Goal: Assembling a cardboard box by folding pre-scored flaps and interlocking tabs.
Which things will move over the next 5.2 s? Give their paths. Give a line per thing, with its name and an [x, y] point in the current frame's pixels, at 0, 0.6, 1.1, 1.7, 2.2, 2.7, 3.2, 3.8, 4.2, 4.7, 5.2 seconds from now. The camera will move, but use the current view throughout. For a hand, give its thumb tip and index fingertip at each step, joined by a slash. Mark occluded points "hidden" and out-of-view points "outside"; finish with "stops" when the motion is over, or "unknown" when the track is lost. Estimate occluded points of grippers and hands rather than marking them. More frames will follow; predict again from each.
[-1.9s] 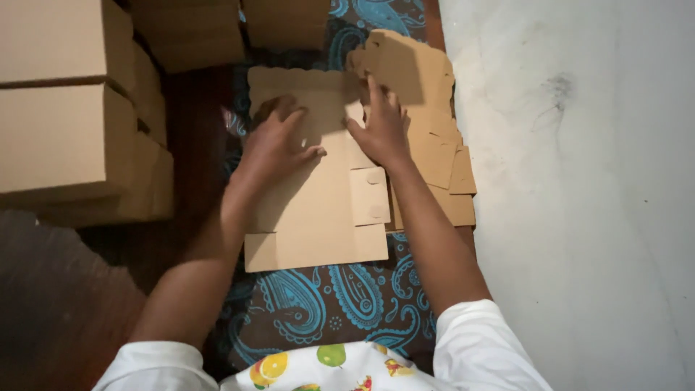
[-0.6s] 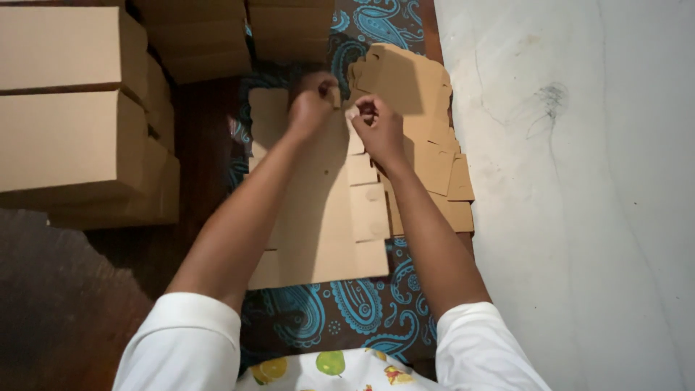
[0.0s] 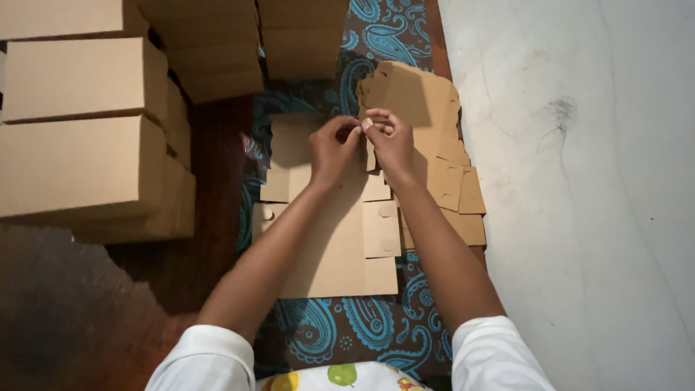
left hand: [359, 130]/[360, 122] [361, 136]/[360, 124] [358, 137]/[360, 127] [358, 141]/[366, 129] [351, 143]/[360, 126] [282, 126]/[279, 131] [287, 120]/[282, 108] [290, 109]/[288, 117] [295, 118]/[296, 111] [301, 112]/[300, 112] [302, 124]/[298, 112]
right hand: [366, 123]/[366, 110] [363, 132]/[366, 117] [369, 133]/[370, 114] [360, 132]/[364, 118] [358, 139]/[358, 121] [375, 130]/[369, 112] [306, 183]/[302, 159] [303, 190]/[298, 169] [302, 190]/[302, 172] stops

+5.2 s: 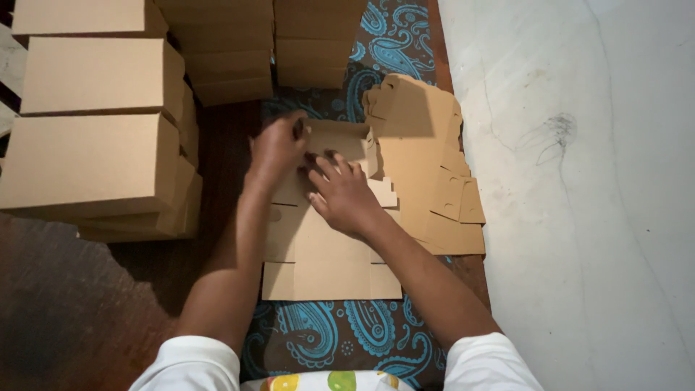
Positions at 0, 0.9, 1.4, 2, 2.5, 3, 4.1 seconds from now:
left hand: [311, 131]/[306, 119] [307, 131]/[307, 115] [308, 132]/[293, 139] [291, 132]/[288, 130] [294, 128]/[301, 119] [303, 126]/[297, 117] [302, 125]/[301, 121]
right hand: [310, 197]/[311, 177] [309, 196]/[310, 173] [311, 184]/[310, 139] [311, 181]/[314, 153] [309, 167]/[317, 139] [302, 172]/[311, 135] [301, 187]/[316, 136]

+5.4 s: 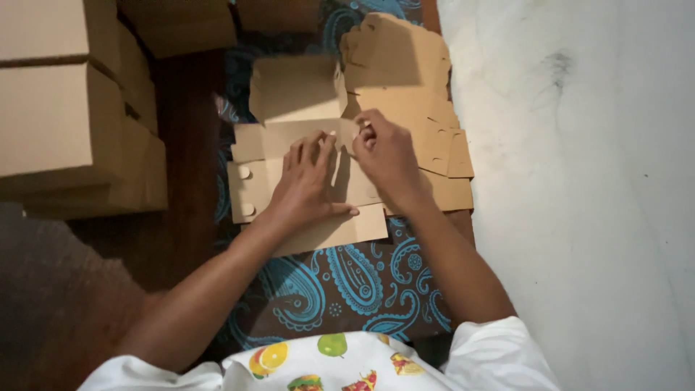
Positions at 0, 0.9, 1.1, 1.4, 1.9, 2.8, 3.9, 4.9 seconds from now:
brown cardboard clamshell box blank: [305, 154] [305, 155] [305, 154] [307, 154] [306, 155] [309, 156] [314, 156] [330, 150]
left hand: [355, 218]/[333, 138] [339, 180]/[352, 149] [332, 177]/[348, 146] [335, 175]/[352, 150] [343, 187]/[355, 155] [348, 186]/[352, 168] [317, 151]/[312, 129] [282, 179]/[280, 164]
right hand: [358, 139]/[354, 123] [348, 165]/[351, 163] [382, 144]/[377, 139] [370, 157]/[372, 135] [362, 150]/[369, 135] [367, 151]/[369, 144] [360, 157]/[364, 153] [285, 189]/[279, 150]

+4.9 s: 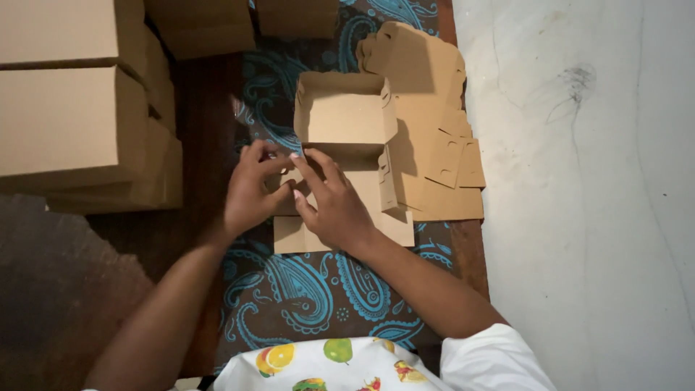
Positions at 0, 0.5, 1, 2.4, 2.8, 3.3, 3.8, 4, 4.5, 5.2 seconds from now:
brown cardboard clamshell box blank: [343, 156] [345, 160] [338, 156] [333, 158] [335, 158] [331, 159] [335, 159] [332, 158] [329, 150] [337, 139]
left hand: [295, 183]/[293, 169] [273, 169]/[272, 149] [283, 159]/[270, 145] [294, 161]/[291, 157] [289, 161]/[285, 161] [288, 172]/[280, 160] [393, 263]/[381, 233] [384, 246]/[379, 238] [385, 192]/[377, 194] [382, 186]/[380, 180]
right hand: [299, 193]/[294, 155] [301, 192]/[297, 170] [301, 191]/[296, 169] [299, 195]/[305, 157] [297, 201]/[296, 180] [302, 202]/[295, 181] [387, 196]/[389, 172] [387, 192]/[386, 169] [385, 181]/[385, 160] [386, 182]/[389, 160]

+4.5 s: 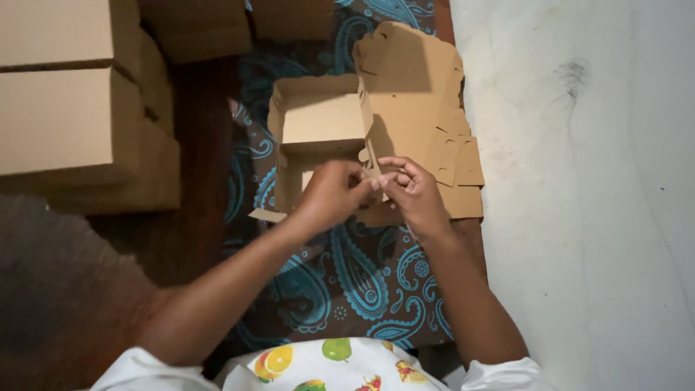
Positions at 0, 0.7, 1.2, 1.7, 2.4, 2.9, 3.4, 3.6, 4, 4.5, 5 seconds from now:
brown cardboard clamshell box blank: [323, 149] [331, 139] [331, 139] [329, 136] stops
left hand: [378, 191]/[371, 193] [376, 184]/[374, 179] [367, 185]/[370, 181] [368, 185]/[368, 183] [369, 186]/[372, 179] [371, 181]/[368, 176] [367, 181]/[370, 173] [365, 182]/[367, 173] [370, 182]/[368, 174] [372, 182]/[369, 172] [371, 190]/[368, 170]

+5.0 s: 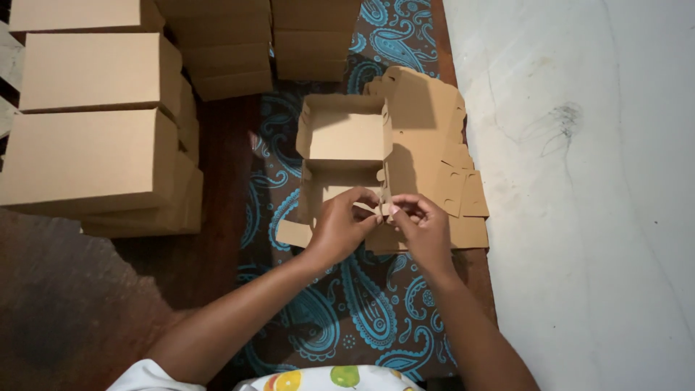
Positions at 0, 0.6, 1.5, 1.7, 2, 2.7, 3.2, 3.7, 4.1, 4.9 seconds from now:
brown cardboard clamshell box blank: [344, 166] [342, 168] [361, 162] [363, 164] [371, 170] [378, 170] [390, 172] [404, 167] [385, 155] [390, 148]
left hand: [380, 220]/[378, 201] [379, 223]/[378, 206] [324, 208]/[303, 203] [325, 210]/[311, 212] [345, 225]/[328, 227] [322, 201]/[317, 211] [333, 213]/[329, 217] [347, 206]/[348, 206] [332, 185]/[333, 188] [340, 181]/[339, 183]
right hand: [390, 209]/[393, 199] [375, 216]/[382, 213] [399, 205]/[406, 210] [399, 204]/[408, 197] [345, 241]/[347, 229] [359, 230]/[360, 231] [359, 224]/[363, 214] [366, 221]/[365, 203] [339, 202]/[334, 182] [340, 183]/[342, 170]

